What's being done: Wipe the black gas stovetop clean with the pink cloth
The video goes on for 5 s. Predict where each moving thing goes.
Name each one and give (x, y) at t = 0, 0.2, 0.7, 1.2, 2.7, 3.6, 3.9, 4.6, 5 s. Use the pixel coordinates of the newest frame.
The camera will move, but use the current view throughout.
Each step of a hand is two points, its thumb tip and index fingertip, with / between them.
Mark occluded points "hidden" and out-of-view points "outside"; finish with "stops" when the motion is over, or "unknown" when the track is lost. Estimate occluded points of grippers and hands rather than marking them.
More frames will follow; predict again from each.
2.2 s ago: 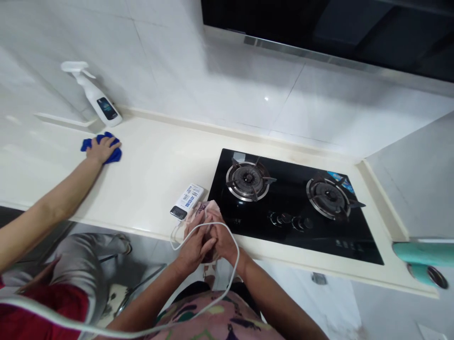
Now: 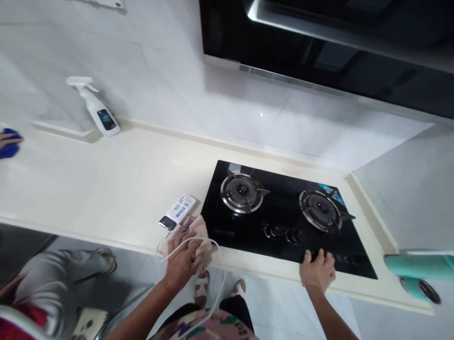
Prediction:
pink cloth: (187, 240) (196, 236) (252, 227) (256, 222) (281, 211) (275, 206) (265, 215) (222, 213) (224, 219)
left hand: (200, 251)/(202, 241) (215, 241)/(217, 234) (267, 232)/(270, 228) (264, 224)/(268, 215) (288, 231)/(291, 221) (279, 214)/(282, 207) (270, 223)/(272, 215) (224, 210)/(225, 204) (232, 223)/(232, 215)

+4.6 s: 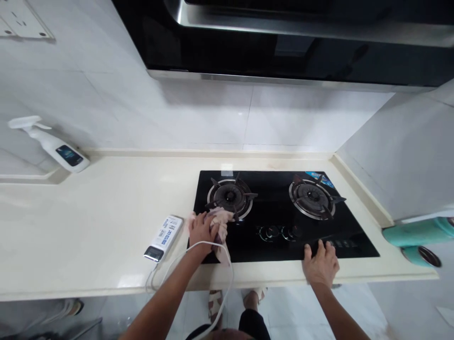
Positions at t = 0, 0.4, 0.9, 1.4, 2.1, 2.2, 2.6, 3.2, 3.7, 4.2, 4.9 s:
pink cloth: (214, 228) (216, 233) (234, 249) (207, 244) (216, 250) (213, 249) (233, 247) (313, 251) (311, 232) (270, 214) (273, 189)
left hand: (215, 224)/(215, 217) (226, 236)/(224, 227) (241, 265)/(240, 250) (213, 248)/(212, 236) (204, 274)/(201, 251) (199, 272)/(199, 251) (203, 256)/(207, 244) (214, 252)/(215, 242) stops
right hand: (310, 246)/(320, 240) (309, 245)/(320, 240) (309, 246)/(320, 240) (309, 245)/(319, 240) (253, 267)/(252, 253) (220, 269)/(216, 252) (222, 262)/(219, 249) (307, 247)/(305, 242) (300, 218)/(295, 217) (263, 222)/(259, 221) (263, 191)/(263, 184)

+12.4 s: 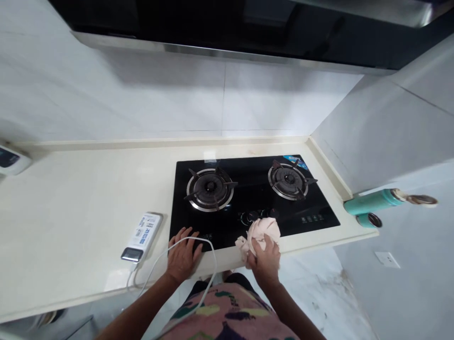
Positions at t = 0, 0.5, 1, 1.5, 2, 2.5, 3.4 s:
pink cloth: (260, 239) (203, 250) (202, 248) (203, 254) (186, 257) (192, 253) (203, 247)
left hand: (198, 244)/(197, 233) (197, 245)/(195, 230) (215, 273)/(216, 246) (211, 270)/(210, 246) (189, 269)/(193, 247) unknown
right hand: (252, 251)/(251, 240) (194, 271)/(191, 261) unknown

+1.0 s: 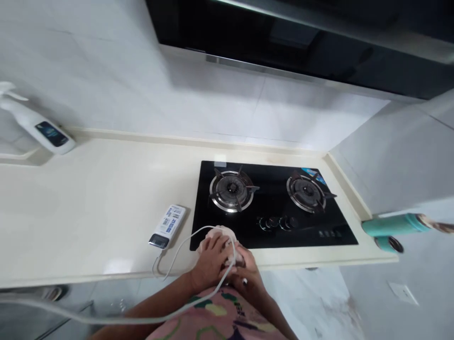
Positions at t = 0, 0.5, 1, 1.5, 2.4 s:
pink cloth: (222, 246) (221, 251) (206, 251) (212, 249) (222, 245)
left hand: (234, 272)/(235, 245) (228, 268)/(229, 244) (208, 264)/(213, 243) unknown

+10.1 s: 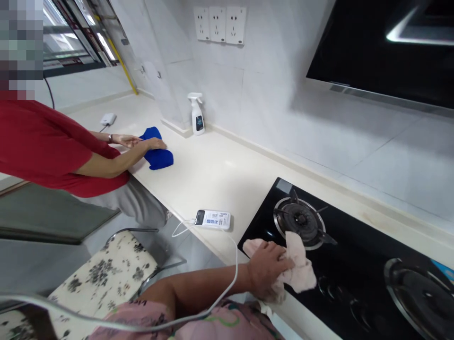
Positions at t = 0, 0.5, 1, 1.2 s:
pink cloth: (285, 265) (269, 259) stops
white power bank: (214, 220) (213, 219) (235, 199) (245, 192)
left hand: (284, 284)/(292, 265) (211, 228)/(214, 211) (237, 206)/(232, 194) (248, 197)/(241, 187)

